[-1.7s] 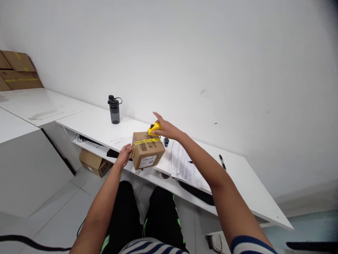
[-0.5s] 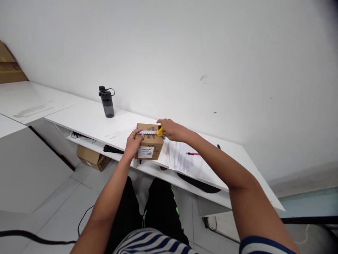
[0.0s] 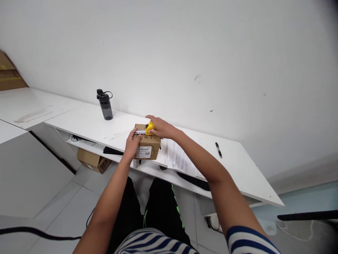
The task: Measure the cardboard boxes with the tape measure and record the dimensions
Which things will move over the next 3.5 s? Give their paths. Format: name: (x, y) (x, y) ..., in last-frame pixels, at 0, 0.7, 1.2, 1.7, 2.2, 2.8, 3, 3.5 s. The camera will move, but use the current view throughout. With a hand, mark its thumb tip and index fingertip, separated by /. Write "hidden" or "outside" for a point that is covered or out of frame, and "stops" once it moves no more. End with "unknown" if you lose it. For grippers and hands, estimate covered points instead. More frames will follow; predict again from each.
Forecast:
small cardboard box with yellow tape and white label: (147, 143) (146, 134) stops
yellow tape measure: (150, 128) (149, 123) (153, 121) stops
red pen: (187, 152) (187, 152) (195, 145) (213, 157) (211, 156) (207, 155) (209, 155) (215, 155)
left hand: (140, 135)/(138, 128) (142, 131)/(137, 123) (182, 164)/(184, 158) (183, 164)/(184, 157) (183, 164)/(184, 157) (181, 163)/(182, 156) stops
right hand: (150, 131)/(145, 118) (154, 114)/(156, 114) (203, 152)/(201, 150) (202, 151)/(198, 159) (198, 154)/(201, 161) (199, 153)/(199, 160) (200, 152)/(201, 160) (201, 153)/(205, 161)

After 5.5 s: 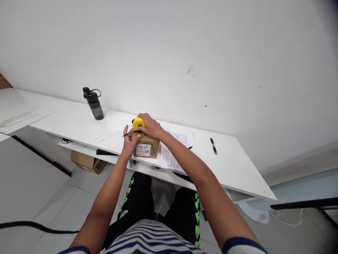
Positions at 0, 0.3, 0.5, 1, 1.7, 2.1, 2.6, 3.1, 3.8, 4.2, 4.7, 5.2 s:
yellow tape measure: (139, 123) (136, 125) (145, 126) (169, 130) (146, 119) (146, 119) (143, 118) (145, 119) (151, 135) (155, 142) (155, 142) (157, 149)
left hand: (138, 135)/(127, 125) (138, 136)/(130, 126) (137, 134)/(138, 129) (138, 133)/(140, 128) (135, 133)/(126, 127) (138, 127)/(140, 123) (130, 121)/(140, 126) (130, 123)/(137, 129) (133, 123)/(136, 131) (133, 123)/(137, 131) (149, 126)/(145, 128) (148, 126)/(144, 126)
right hand: (138, 128)/(137, 118) (137, 128)/(132, 120) (146, 129)/(141, 121) (169, 133)/(165, 124) (144, 121)/(141, 112) (143, 120)/(144, 113) (141, 120)/(142, 113) (141, 121)/(142, 113) (147, 136)/(148, 127) (152, 144)/(153, 133) (151, 143)/(153, 133) (153, 151)/(155, 140)

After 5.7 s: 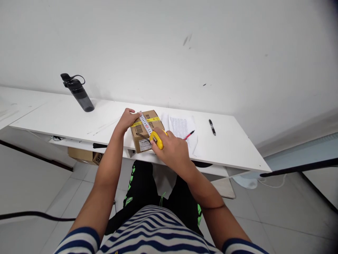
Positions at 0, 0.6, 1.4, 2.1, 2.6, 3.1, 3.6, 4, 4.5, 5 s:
small cardboard box with yellow tape and white label: (145, 131) (147, 131) (143, 133) (131, 131) (138, 136) (139, 136) (139, 132) (139, 135) (136, 128) (136, 128)
yellow tape measure: (157, 140) (171, 159) (152, 135) (164, 111) (125, 121) (138, 124) (163, 120) (137, 119) (148, 152) (183, 140)
left hand: (142, 114)/(135, 112) (142, 114)/(134, 112) (141, 113)/(135, 112) (114, 120)/(115, 126) (124, 130)/(119, 123) (124, 132)/(124, 125) (124, 129)/(125, 123) (125, 130)/(125, 124) (139, 163)/(135, 140) (187, 142)/(181, 136)
right hand: (154, 140)/(156, 128) (167, 160)/(167, 150) (148, 136)/(152, 122) (160, 112)/(167, 102) (124, 124)/(119, 114) (138, 126)/(132, 118) (164, 124)/(157, 114) (137, 124)/(132, 111) (149, 162)/(162, 138) (195, 133)/(191, 129)

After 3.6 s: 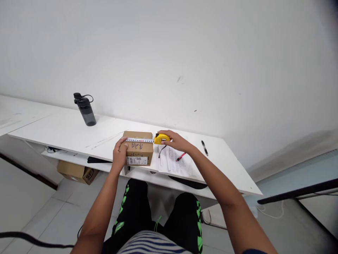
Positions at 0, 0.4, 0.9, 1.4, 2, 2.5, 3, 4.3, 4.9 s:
yellow tape measure: (162, 138) (139, 136) (147, 167) (180, 158) (171, 155) stops
red pen: (181, 157) (181, 157) (181, 157) (186, 150) (201, 158) (195, 158) (195, 158) (195, 158) (199, 158)
left hand: (126, 144)/(127, 139) (126, 145)/(127, 139) (139, 176)/(136, 155) (183, 161)/(177, 155) (173, 153)/(168, 151) stops
right hand: (163, 142)/(157, 133) (139, 141)/(135, 128) (148, 176)/(161, 154) (190, 153)/(187, 148) (197, 150)/(188, 156) (186, 155)/(185, 161) (188, 154)/(187, 161) (188, 155)/(188, 162) (191, 154)/(189, 161)

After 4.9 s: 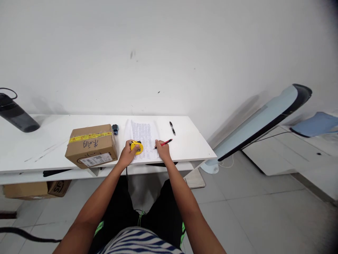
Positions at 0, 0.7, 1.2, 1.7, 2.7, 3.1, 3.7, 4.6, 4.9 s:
small cardboard box with yellow tape and white label: (92, 146) (92, 146) (97, 155) (99, 153) (111, 150) (107, 157) (110, 156) stops
yellow tape measure: (137, 148) (110, 161) (70, 141) (84, 139) (94, 133) (103, 127) (97, 129) (97, 130) (94, 131)
red pen: (164, 143) (148, 140) stops
left hand: (137, 145)/(134, 142) (101, 174)/(102, 149) (74, 156)/(70, 145) (75, 153)/(73, 144) (93, 152)/(80, 144) (81, 152)/(81, 143) (89, 140)/(95, 136) (89, 141)/(96, 139) (89, 141)/(97, 136)
right hand: (156, 141)/(156, 149) (113, 171)/(119, 144) (63, 146)/(72, 134) (81, 145)/(86, 133) (91, 138)/(96, 126) (97, 131)/(106, 120) (91, 134)/(97, 121) (93, 136)/(100, 121) (90, 137)/(96, 127)

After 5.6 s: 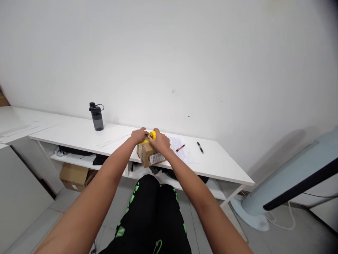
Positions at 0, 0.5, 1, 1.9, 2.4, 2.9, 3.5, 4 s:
small cardboard box with yellow tape and white label: (150, 152) (151, 151) (150, 150) (151, 150) (143, 151) (142, 150) (147, 147) (147, 144)
yellow tape measure: (153, 135) (162, 148) (162, 148) (164, 148) (158, 129) (145, 130) (141, 128) (140, 128)
left hand: (145, 139)/(149, 136) (148, 137)/(149, 134) (146, 137)/(148, 133) (145, 135)/(146, 127) (129, 145)/(132, 150) (134, 132)/(133, 130) (142, 137)/(138, 133) (141, 136)/(134, 129)
right hand: (151, 138)/(153, 131) (160, 150)/(161, 140) (160, 150)/(163, 141) (161, 148)/(169, 141) (155, 131)/(158, 128) (142, 133)/(145, 126) (139, 130)/(140, 125) (138, 132)/(140, 123)

